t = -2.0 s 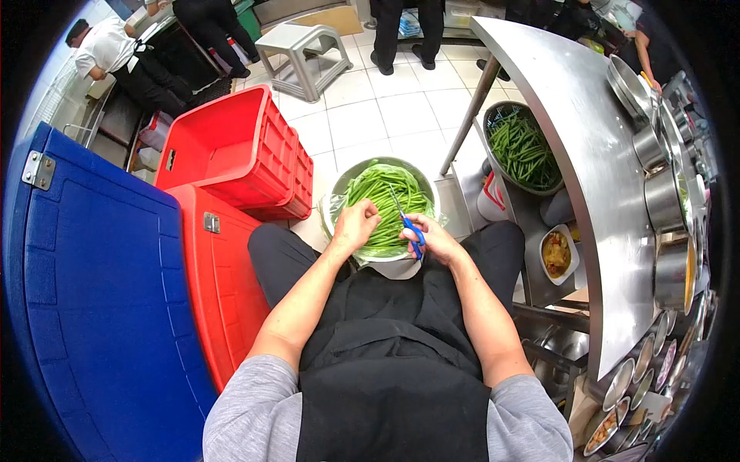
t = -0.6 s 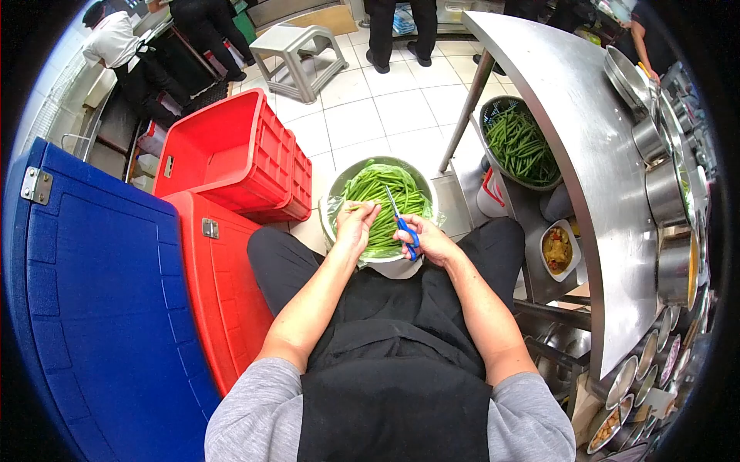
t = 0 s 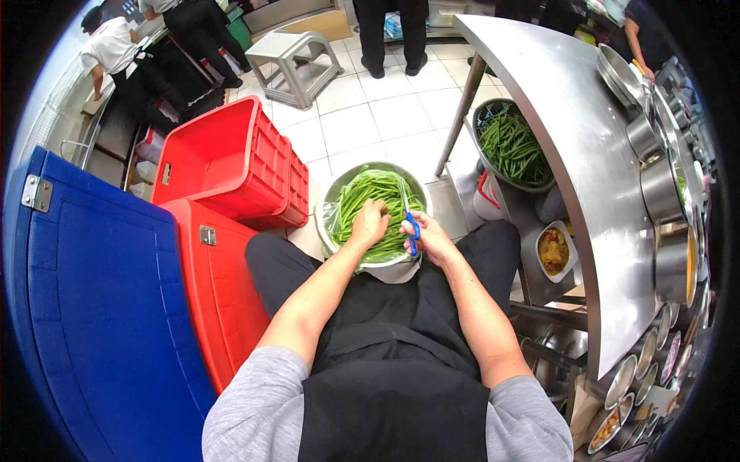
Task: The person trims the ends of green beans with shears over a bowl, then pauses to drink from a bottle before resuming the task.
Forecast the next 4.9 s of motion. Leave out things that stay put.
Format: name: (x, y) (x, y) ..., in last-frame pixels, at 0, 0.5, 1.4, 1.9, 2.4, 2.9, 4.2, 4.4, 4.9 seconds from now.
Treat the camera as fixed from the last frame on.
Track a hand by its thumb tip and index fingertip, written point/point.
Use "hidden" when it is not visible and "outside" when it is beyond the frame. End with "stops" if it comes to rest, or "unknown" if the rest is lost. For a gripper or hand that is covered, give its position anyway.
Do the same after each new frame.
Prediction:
blue-handled shears: (409, 217) (402, 220) (399, 227) (397, 227) (403, 223) (404, 221) (399, 227) stops
left hand: (388, 215)/(383, 211) (376, 214)/(372, 210) (359, 205)/(360, 208) (351, 202)/(356, 203) (359, 208)/(361, 211) (371, 233)/(367, 227) (358, 203)/(357, 205) (359, 203)/(357, 204) (365, 206)/(364, 208)
right hand: (404, 223)/(405, 216) (400, 226)/(396, 218) (396, 233)/(394, 225) (396, 233)/(392, 225) (397, 232)/(397, 221) (399, 229)/(400, 219) (397, 234)/(394, 225) stops

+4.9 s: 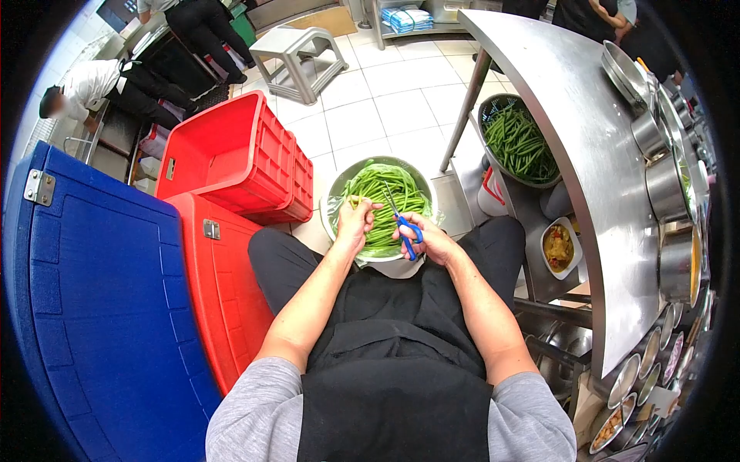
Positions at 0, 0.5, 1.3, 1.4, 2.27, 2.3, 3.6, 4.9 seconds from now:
left hand: (369, 200)/(368, 202) (371, 202)/(371, 205) (381, 214)/(377, 209) (379, 208)/(376, 201) (380, 206)/(376, 201) (380, 205)/(377, 201) (382, 208)/(378, 203) (359, 190)/(359, 190)

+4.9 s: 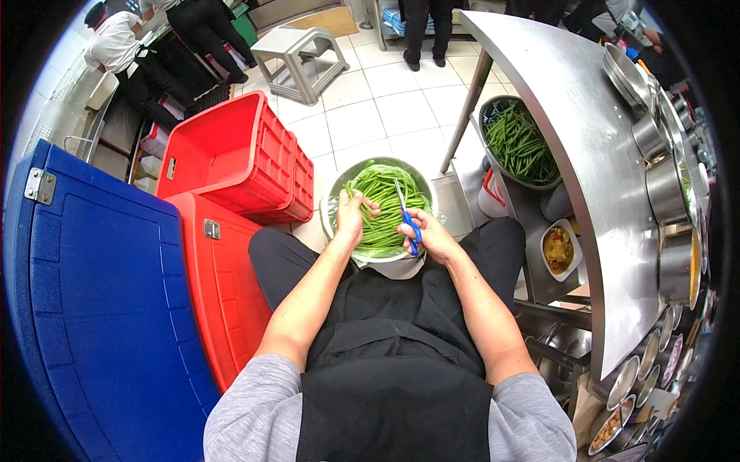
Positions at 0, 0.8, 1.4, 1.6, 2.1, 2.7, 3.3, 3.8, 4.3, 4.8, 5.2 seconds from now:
left hand: (360, 191)/(360, 191) (379, 209)/(369, 204) (385, 210)/(375, 209) (384, 210)/(375, 210) (362, 196)/(365, 197) (363, 193)/(369, 196) (394, 208)/(391, 196) (373, 212)/(368, 206) (375, 215)/(369, 209) (363, 198)/(359, 198) (362, 195)/(357, 192)

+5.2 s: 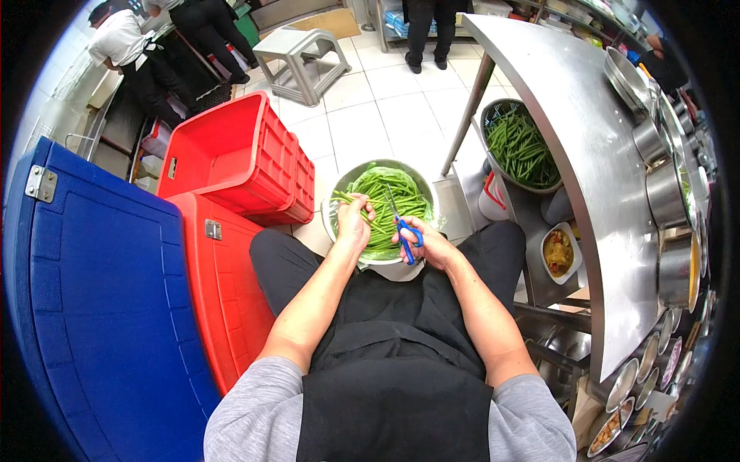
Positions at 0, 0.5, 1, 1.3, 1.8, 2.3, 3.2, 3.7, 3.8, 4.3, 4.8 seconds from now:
blue-handled shears: (400, 224) (401, 224) (411, 218) (413, 216) (406, 220) (404, 224) (403, 223) (405, 223) (409, 220) (413, 216) (405, 220)
bunch of green beans: (355, 206) (357, 208) hidden hidden hidden hidden (357, 202) (356, 192) (365, 186) (372, 188) hidden
left hand: (363, 197)/(359, 194) (367, 198)/(362, 198) (388, 204)/(379, 198) (385, 197)/(380, 195) (381, 205)/(379, 207) (378, 204)/(375, 206) (362, 197)/(366, 196) (364, 192)/(368, 190) (373, 188)/(372, 186) (386, 192)/(378, 183) (378, 213)/(377, 203)
right hand: (402, 230)/(396, 224) (400, 232)/(396, 223) (406, 225)/(407, 217) (409, 222)/(409, 215) (406, 226)/(401, 218) (400, 235)/(398, 223) (402, 229)/(397, 221) (400, 232)/(399, 222) (403, 229)/(402, 219) (408, 223)/(407, 214) (403, 229)/(402, 218)

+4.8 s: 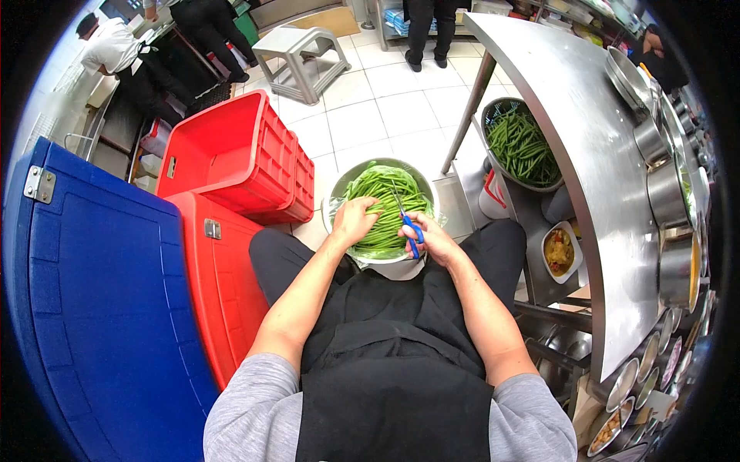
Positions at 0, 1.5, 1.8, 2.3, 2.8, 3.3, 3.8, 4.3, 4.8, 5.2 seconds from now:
left hand: (378, 212)/(377, 202) (356, 191)/(360, 193) (352, 190)/(358, 190) (359, 188)/(359, 188) (379, 198)/(373, 191) (377, 196)/(373, 190) (383, 204)/(378, 195) (375, 201)/(369, 194) (350, 186)/(353, 187) (352, 188)/(356, 189)

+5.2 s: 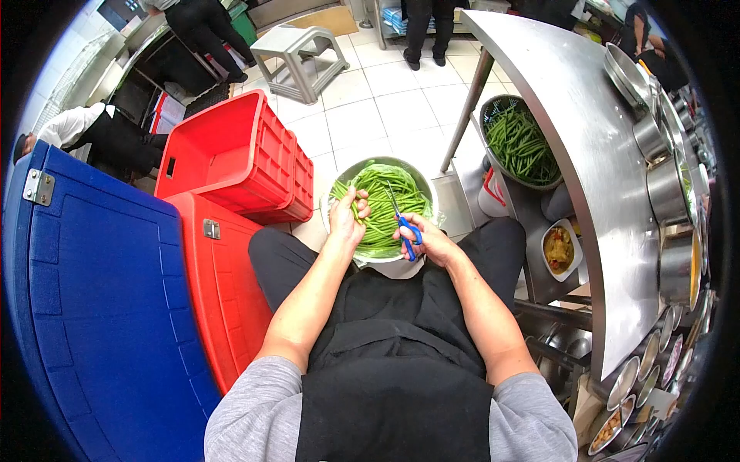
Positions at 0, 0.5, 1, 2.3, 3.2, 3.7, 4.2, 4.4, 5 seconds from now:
blue-handled shears: (402, 222) (405, 221) (409, 217) (403, 222) (401, 223) (404, 229) (401, 191) (397, 193) (415, 209)
bunch of green beans: (347, 196) (350, 190) (356, 190) (351, 190) (348, 195) (389, 178) (502, 126) hidden hidden
left hand: (350, 187)/(354, 188) (357, 186)/(360, 189) (376, 202)/(369, 194) (366, 189)/(367, 192) (355, 187)/(356, 188) (393, 161)/(396, 164) (535, 135)/(530, 117) (543, 158)/(542, 135) (386, 241)/(389, 218)
right hand: (401, 229)/(396, 220) (400, 230)/(399, 220) (404, 224)/(405, 214) (401, 229)/(398, 221) (397, 233)/(396, 223) (395, 234)/(400, 223) (405, 229)/(405, 207) (405, 234)/(407, 209) (407, 219)/(414, 206)

